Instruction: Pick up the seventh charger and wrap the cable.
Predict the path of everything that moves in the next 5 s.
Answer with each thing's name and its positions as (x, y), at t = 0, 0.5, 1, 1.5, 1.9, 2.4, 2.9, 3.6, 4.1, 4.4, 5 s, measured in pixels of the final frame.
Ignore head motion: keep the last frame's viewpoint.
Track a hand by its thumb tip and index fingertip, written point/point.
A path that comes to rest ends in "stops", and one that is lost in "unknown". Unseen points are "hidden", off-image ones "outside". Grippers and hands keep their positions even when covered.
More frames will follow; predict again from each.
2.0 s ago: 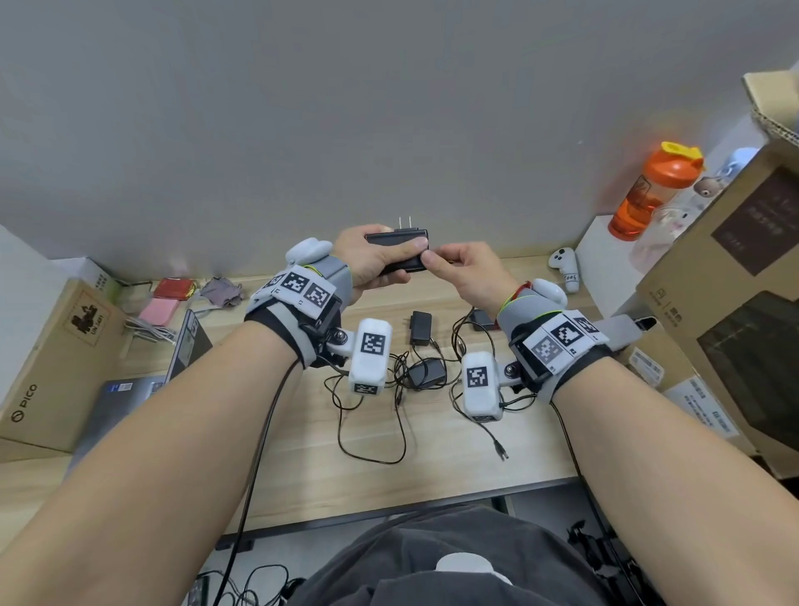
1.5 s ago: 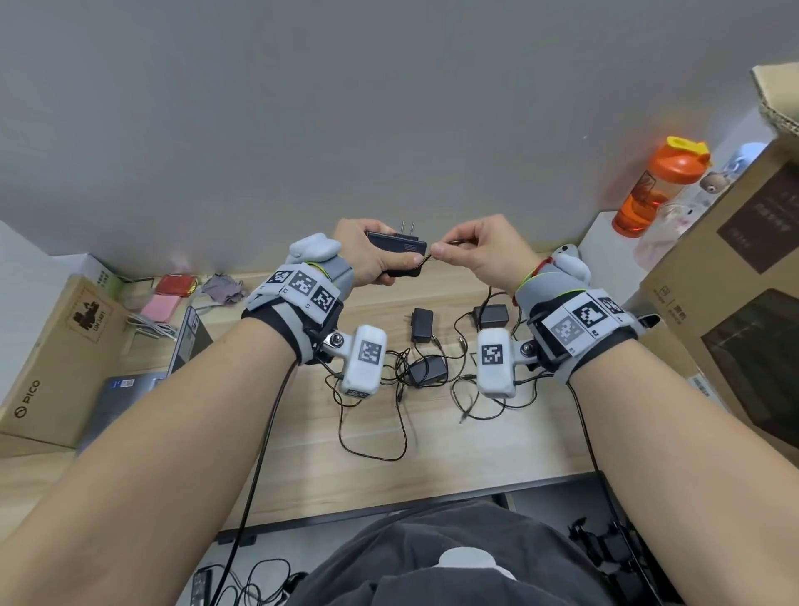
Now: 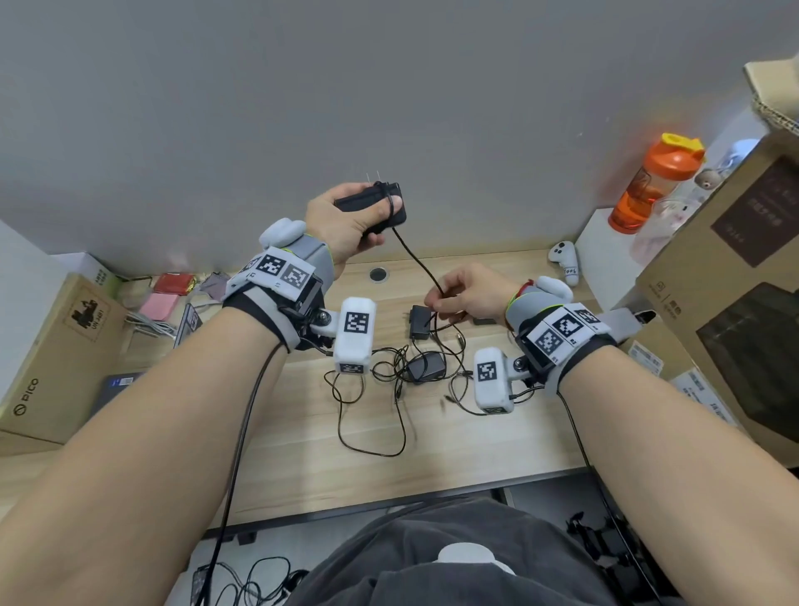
black charger with cable: (373, 206) (412, 264) (409, 257) (395, 271) (378, 278) (374, 285) (370, 282) (414, 199) (391, 218) (411, 243) (425, 207)
left hand: (395, 198)/(378, 190) (432, 276)/(426, 244) (430, 265)/(418, 246) (415, 278)/(400, 263) (399, 285)/(383, 270) (400, 290)/(377, 282) (398, 286)/(378, 277) (437, 193)/(425, 195) (414, 214)/(393, 206) (430, 254)/(419, 235) (447, 210)/(417, 200)
right hand: (434, 305)/(428, 304) (452, 236)/(442, 236) (467, 232)/(464, 241) (486, 223)/(491, 241) (491, 207)/(492, 247) (513, 216)/(525, 235) (509, 255)/(502, 252) (448, 205)/(412, 248) (423, 231)/(422, 250) (428, 203)/(438, 215) (436, 221)/(436, 247)

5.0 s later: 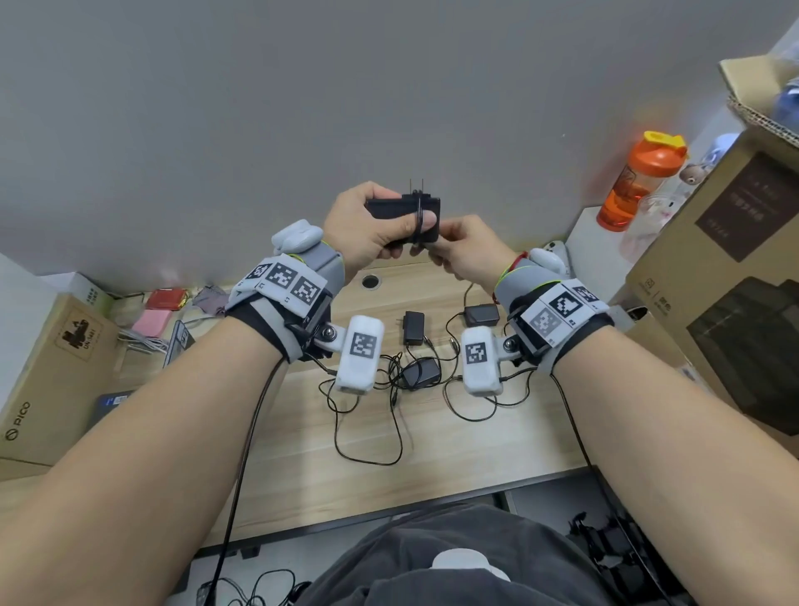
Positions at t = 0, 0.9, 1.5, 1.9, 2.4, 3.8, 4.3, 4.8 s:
black charger with cable: (407, 216) (408, 250) (392, 214) (384, 246) (409, 241) (384, 250) (390, 236) (403, 232)
left hand: (428, 219)/(399, 210) (429, 258)/(405, 239) (419, 210)/(390, 203) (403, 253)/(383, 229) (430, 256)/(408, 226) (396, 256)/(380, 237) (394, 242)/(386, 221) (409, 238)/(402, 212)
right hand: (420, 230)/(421, 255) (425, 204)/(424, 216) (407, 242)/(399, 260) (401, 226)/(406, 243) (431, 208)/(427, 228) (412, 235)/(412, 234) (398, 249)/(421, 232) (407, 239)/(426, 239)

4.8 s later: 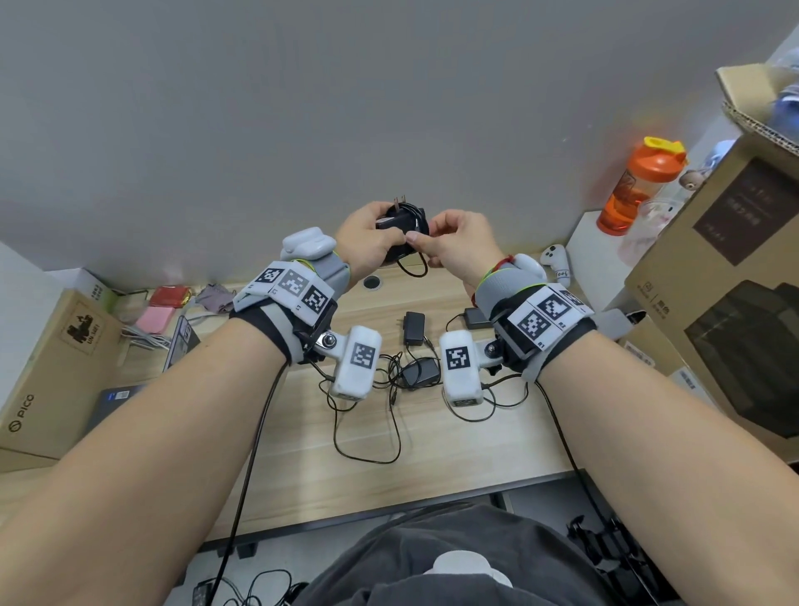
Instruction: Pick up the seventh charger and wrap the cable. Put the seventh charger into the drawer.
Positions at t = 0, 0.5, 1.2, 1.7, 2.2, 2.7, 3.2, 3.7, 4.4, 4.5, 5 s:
black charger with cable: (404, 231) (411, 222) (408, 228) (405, 231) (416, 251) (421, 266) (437, 292) (517, 349) (627, 505) (629, 524) (560, 520)
left hand: (410, 236)/(404, 211) (408, 226)/(408, 202) (405, 214)/(412, 213) (404, 194)/(408, 228) (439, 227)/(435, 243) (438, 271)/(431, 263) (466, 295)/(439, 274) (514, 370)/(503, 345) (615, 520)/(601, 488) (618, 540)/(606, 507) (540, 553)/(525, 544)
right hand: (408, 238)/(427, 238) (409, 218)/(423, 218) (413, 222)/(426, 210) (425, 213)/(419, 207) (439, 209)/(443, 211) (431, 226)/(435, 230) (446, 268)/(434, 278) (527, 337)/(524, 340) (634, 506)/(632, 485) (636, 526)/(632, 497) (560, 517)/(570, 517)

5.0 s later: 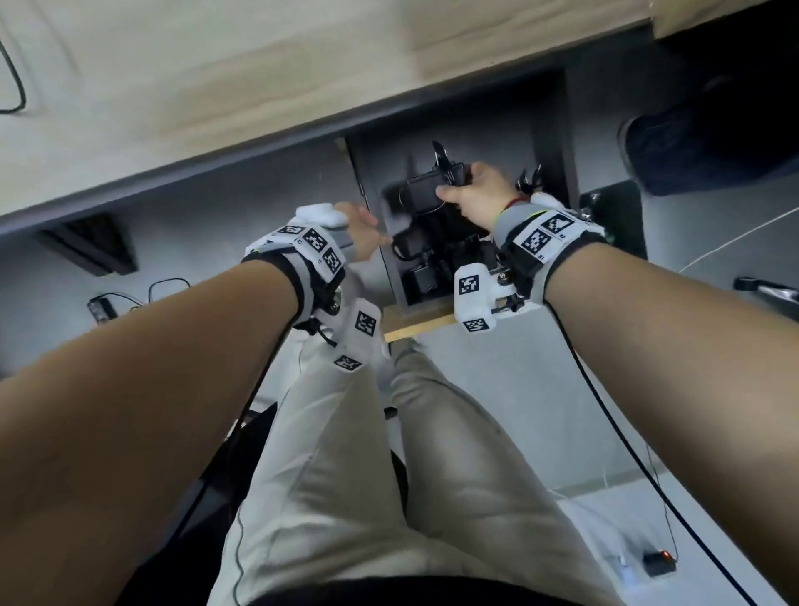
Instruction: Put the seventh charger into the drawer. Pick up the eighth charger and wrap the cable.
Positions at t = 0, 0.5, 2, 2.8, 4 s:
black charger with cable: (432, 189) (404, 191) hidden hidden hidden
left hand: (393, 234)/(378, 226) (378, 212)/(372, 207) outside outside unknown
right hand: (427, 185)/(450, 183) (407, 192)/(425, 188) outside outside unknown

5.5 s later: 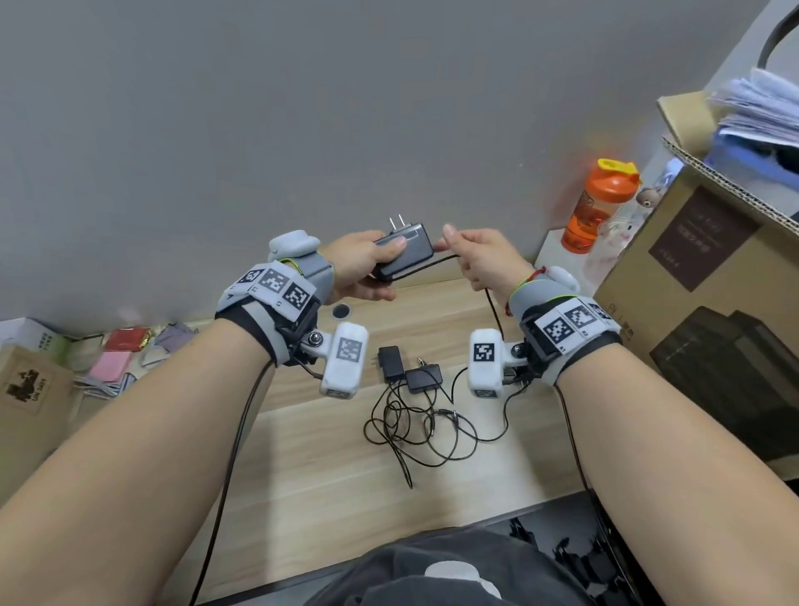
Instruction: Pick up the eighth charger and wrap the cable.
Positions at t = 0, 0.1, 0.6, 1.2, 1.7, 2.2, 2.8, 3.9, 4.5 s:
black charger with cable: (403, 251) (408, 255) (398, 253) (403, 274) (413, 254) (391, 225) (383, 245) (399, 222) (373, 249)
left hand: (406, 238)/(404, 252) (411, 244)/(410, 255) (422, 231)/(408, 248) (437, 272)/(415, 269) (434, 262)/(411, 254) (415, 226)/(387, 225) (406, 250)/(377, 241) (421, 219)/(392, 221) (396, 255)/(366, 243)
right hand: (442, 225)/(435, 252) (432, 229)/(432, 258) (421, 250)/(422, 271) (416, 227)/(429, 236) (426, 228)/(428, 254) (402, 262)/(387, 274) (396, 244)/(407, 266) (407, 247)/(401, 275) (394, 245)/(394, 264)

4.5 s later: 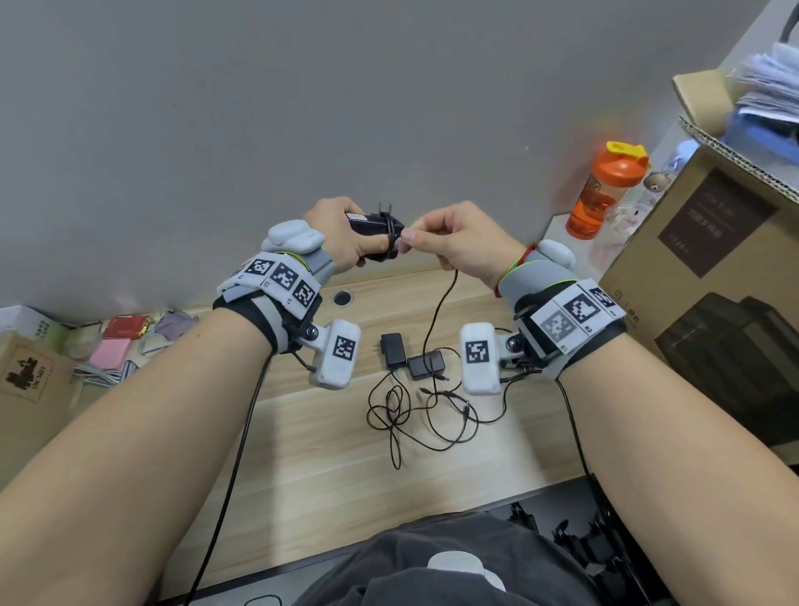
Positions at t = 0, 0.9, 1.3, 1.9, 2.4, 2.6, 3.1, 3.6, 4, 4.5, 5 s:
black charger with cable: (378, 234) (421, 226) (383, 212) (404, 253) (421, 217) (406, 201) (373, 219) (388, 226) (400, 227) (410, 232) (402, 237)
left hand: (402, 240)/(371, 228) (442, 238)/(413, 223) (409, 212)/(373, 208) (425, 269)/(395, 249) (445, 225)/(411, 216) (429, 197)/(399, 199) (402, 211)/(365, 215) (404, 226)/(392, 216) (394, 230)/(412, 231) (401, 233)/(400, 217) (391, 229)/(398, 236)
right hand: (401, 230)/(401, 249) (430, 226)/(425, 235) (399, 245)/(391, 265) (430, 206)/(433, 216) (435, 224)/(433, 243) (417, 231)/(410, 255) (410, 242)/(406, 248) (411, 228)/(404, 225) (403, 248)/(426, 221) (411, 241)/(431, 240) (411, 222)/(418, 211)

